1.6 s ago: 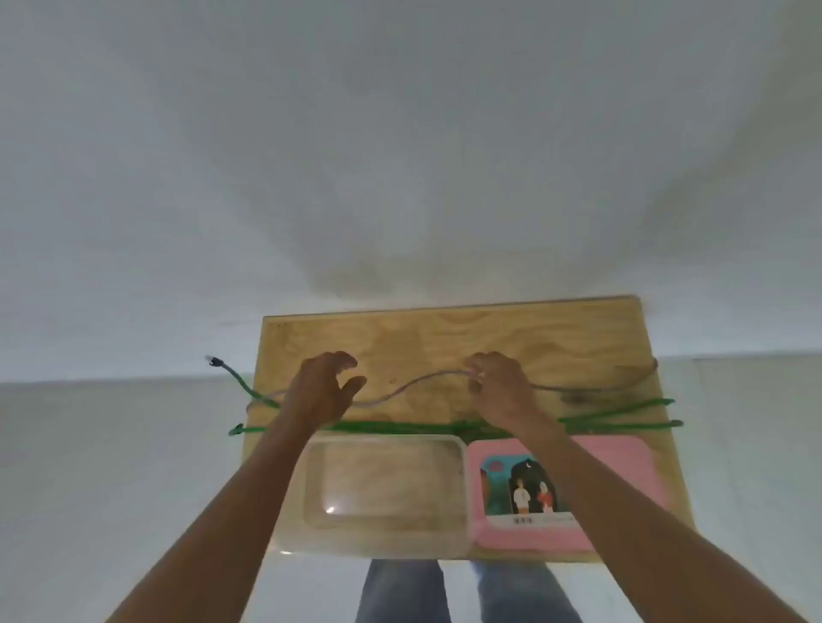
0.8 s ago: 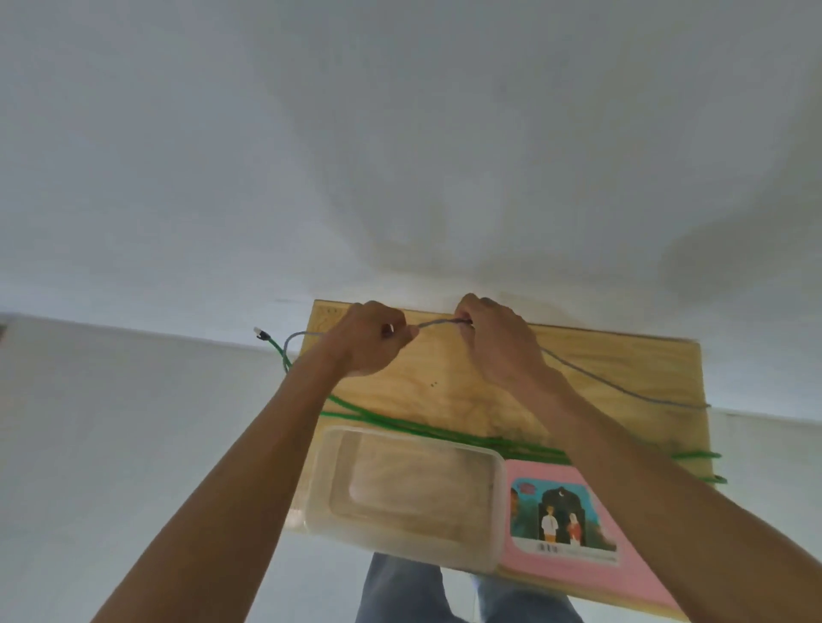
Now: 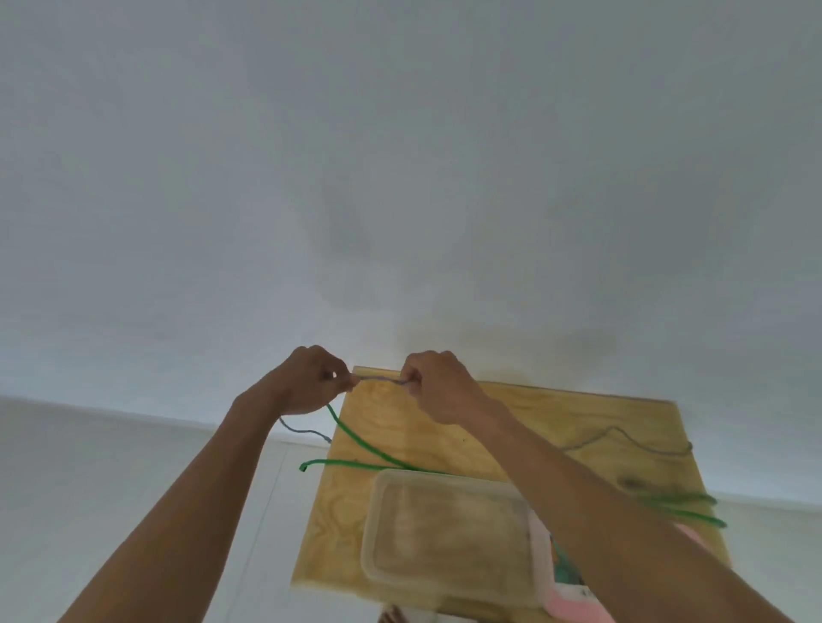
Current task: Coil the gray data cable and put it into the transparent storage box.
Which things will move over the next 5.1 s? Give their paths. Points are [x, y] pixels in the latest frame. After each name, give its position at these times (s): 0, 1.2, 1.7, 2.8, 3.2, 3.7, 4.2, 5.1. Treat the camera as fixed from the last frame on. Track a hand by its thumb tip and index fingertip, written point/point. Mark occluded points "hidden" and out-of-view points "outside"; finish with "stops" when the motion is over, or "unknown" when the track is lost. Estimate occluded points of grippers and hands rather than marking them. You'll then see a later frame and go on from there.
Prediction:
gray data cable: [392, 380] [450, 236] [562, 233] [467, 334] [537, 301] [573, 283] [534, 308] [484, 212]
left hand: [355, 376]/[349, 390] [464, 135]/[491, 184] [586, 203]/[497, 232] [458, 246]/[493, 269] [529, 155]/[548, 204] [517, 205]/[552, 225] [519, 134]/[555, 128] [488, 145]/[503, 120]
right hand: [409, 383]/[401, 385] [500, 191]/[499, 194] [565, 254]/[554, 264] [530, 264]/[531, 240] [503, 198]/[482, 165] [501, 155]/[499, 146] [482, 230]/[479, 258] [471, 241]/[469, 261]

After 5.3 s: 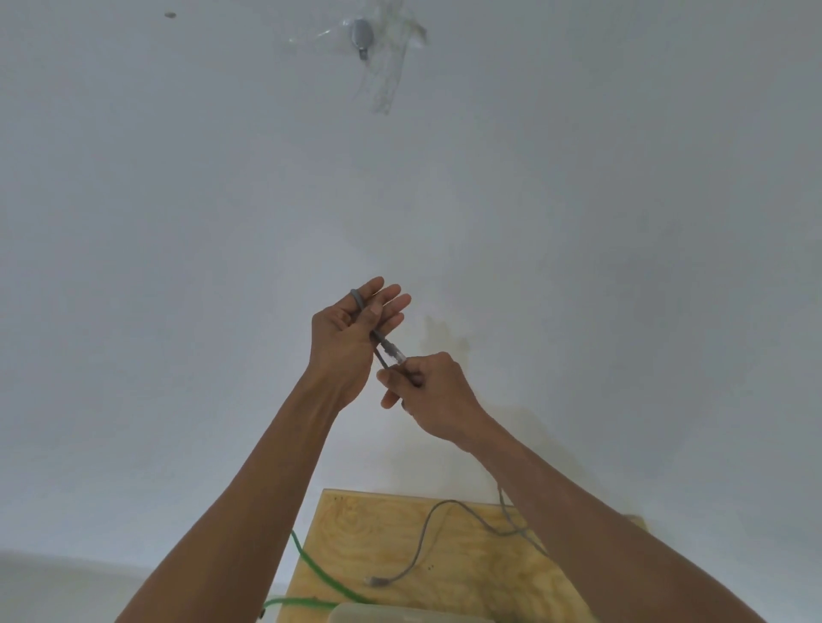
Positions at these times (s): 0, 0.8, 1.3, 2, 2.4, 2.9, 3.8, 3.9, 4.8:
gray data cable: [383, 347] [407, 352] [410, 331] [415, 335] [417, 329] [412, 313] [436, 315] [423, 303] [427, 316]
left hand: [379, 305]/[385, 286] [402, 306]/[433, 346] [420, 302]/[438, 298] [412, 284]/[440, 337] [412, 279]/[438, 326] [423, 284]/[447, 283] [446, 281]/[468, 293] [432, 272]/[459, 272] [441, 279]/[458, 297]
right hand: [383, 370]/[383, 385] [405, 315]/[410, 303] [404, 356]/[399, 378] [421, 308]/[427, 305] [424, 282]/[426, 279] [407, 358]/[391, 368] [435, 338]/[433, 357] [423, 341]/[415, 364] [424, 345]/[427, 377]

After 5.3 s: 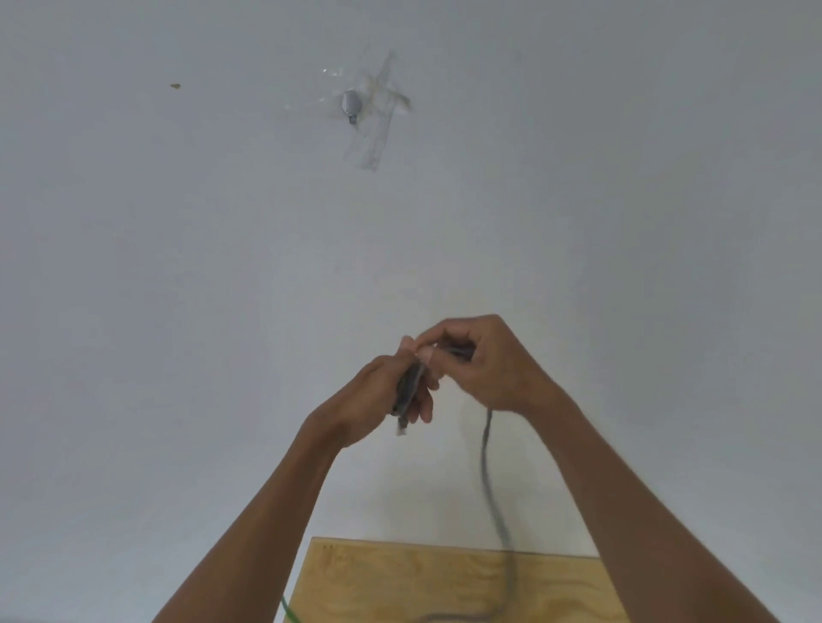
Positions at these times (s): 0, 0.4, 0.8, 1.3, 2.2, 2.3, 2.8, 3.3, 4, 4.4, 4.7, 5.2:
gray data cable: [408, 387] [430, 390] [402, 349] [435, 382] [431, 385] [429, 378] [431, 354] [423, 369] [416, 370] [405, 365] [395, 372] [420, 394]
left hand: [413, 338]/[434, 392] [437, 344]/[461, 370] [414, 333]/[427, 333] [424, 320]/[468, 382] [424, 317]/[462, 396] [417, 311]/[451, 398] [430, 292]/[434, 368] [381, 302]/[393, 367] [387, 307]/[384, 361] [379, 290]/[378, 356] [367, 302]/[391, 362] [397, 318]/[391, 384]
right hand: [421, 351]/[414, 353] [431, 374]/[437, 400] [414, 410]/[408, 421] [433, 345]/[439, 352] [434, 346]/[452, 350] [436, 339]/[435, 356] [439, 306]/[441, 336] [421, 324]/[419, 342] [420, 346]/[412, 331] [415, 378]/[405, 340] [397, 374]/[388, 351] [427, 324]/[449, 314]

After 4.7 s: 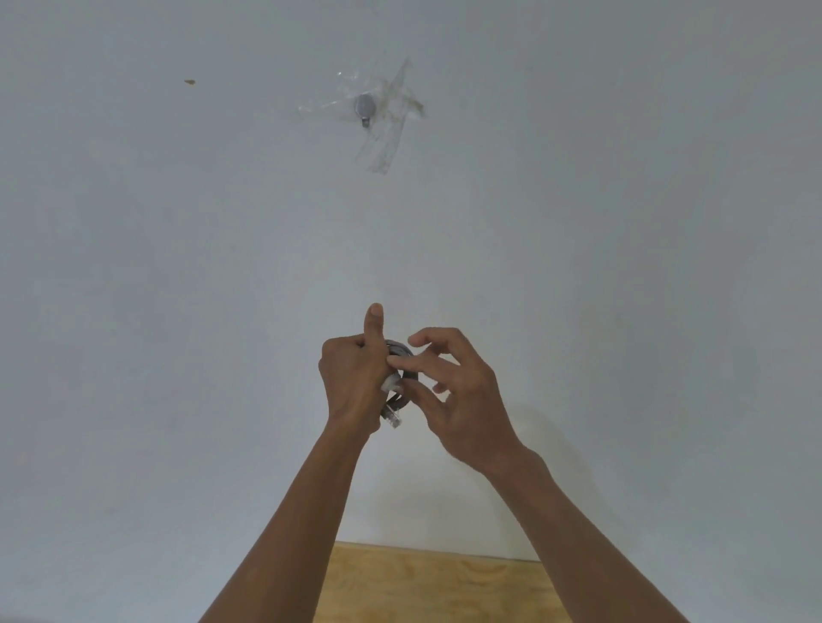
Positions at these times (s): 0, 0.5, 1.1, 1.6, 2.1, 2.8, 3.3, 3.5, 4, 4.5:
gray data cable: [399, 374] [423, 397] [411, 376] [402, 380] [397, 391] [403, 408] [394, 437] [390, 455] [371, 543] outside
left hand: [373, 304]/[396, 364] [403, 321]/[395, 386] [376, 312]/[387, 373] [360, 319]/[379, 379] [376, 324]/[402, 364] [381, 341]/[382, 400] [380, 363]/[378, 423] [373, 384]/[362, 440] [350, 468]/[351, 528] [331, 590]/outside
right hand: [402, 376]/[394, 353] [433, 327]/[454, 318] [418, 383]/[411, 354] [400, 376]/[412, 352] [394, 409]/[386, 383] [391, 429]/[395, 383] [421, 445]/[399, 409] [395, 458]/[392, 440] [384, 544]/[386, 518] outside

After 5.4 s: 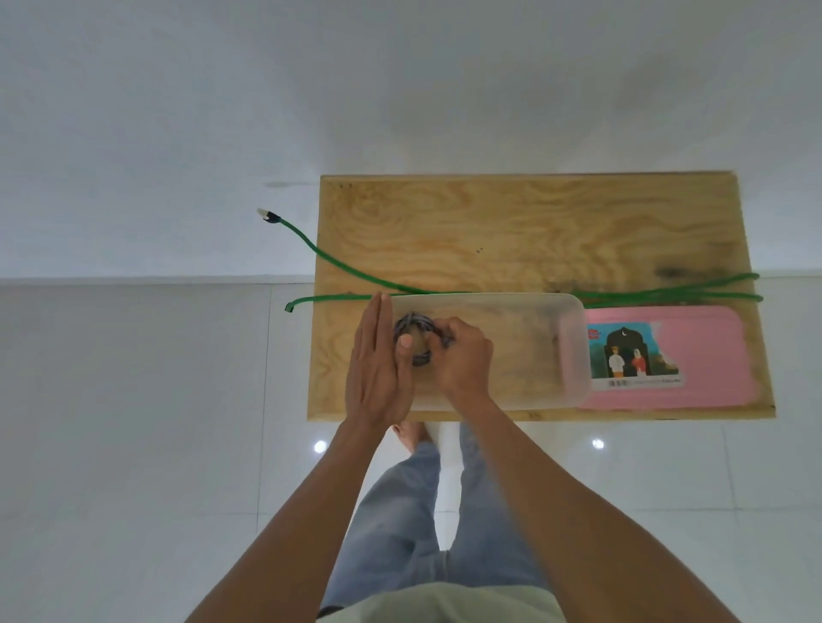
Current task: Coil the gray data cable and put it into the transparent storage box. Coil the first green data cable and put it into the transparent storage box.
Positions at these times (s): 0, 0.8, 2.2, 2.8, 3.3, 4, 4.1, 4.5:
green data cable: [417, 290] [417, 290] [474, 290] [498, 117] outside outside outside outside
left hand: [402, 330]/[383, 297] [402, 329]/[383, 294] [401, 268]/[400, 269] [409, 168]/[410, 182] outside outside outside outside
right hand: [432, 335]/[428, 330] [440, 322]/[444, 315] [528, 278]/[511, 282] [531, 131]/[511, 109] outside [459, 3]/[459, 8] outside unknown

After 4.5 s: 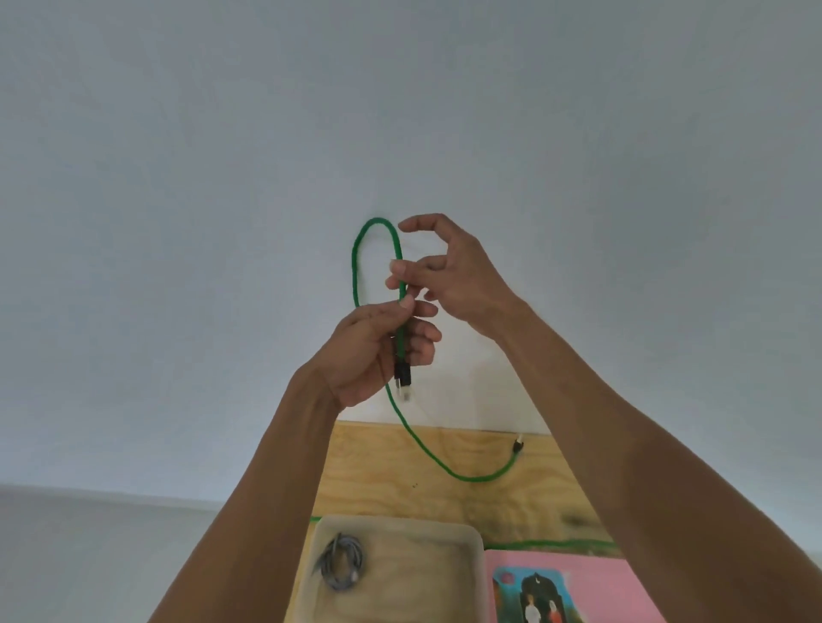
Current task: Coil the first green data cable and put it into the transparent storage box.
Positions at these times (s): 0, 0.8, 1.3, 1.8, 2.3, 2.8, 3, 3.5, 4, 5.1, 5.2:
green data cable: [385, 321] [421, 314] [401, 275] [426, 265] [434, 250] [411, 253] [419, 252] [449, 270] [410, 225] [449, 235] [442, 235]
left hand: [414, 300]/[437, 317] [422, 194]/[450, 184] [395, 189]/[419, 186] [429, 215]/[452, 269] [460, 220]/[480, 204] [426, 247]/[444, 232] [430, 245]/[435, 272] [485, 237]/[489, 259] [440, 207]/[452, 203] [484, 210]/[492, 218] [471, 213]/[480, 215]
right hand: [394, 262]/[402, 234] [414, 285]/[413, 285] [409, 287]/[401, 284] [429, 239]/[434, 217] [437, 271]/[425, 281] [438, 301]/[420, 283] [452, 269]/[448, 257] [450, 216]/[454, 219] [435, 281]/[420, 272] [443, 266]/[445, 291] [442, 274]/[426, 292]

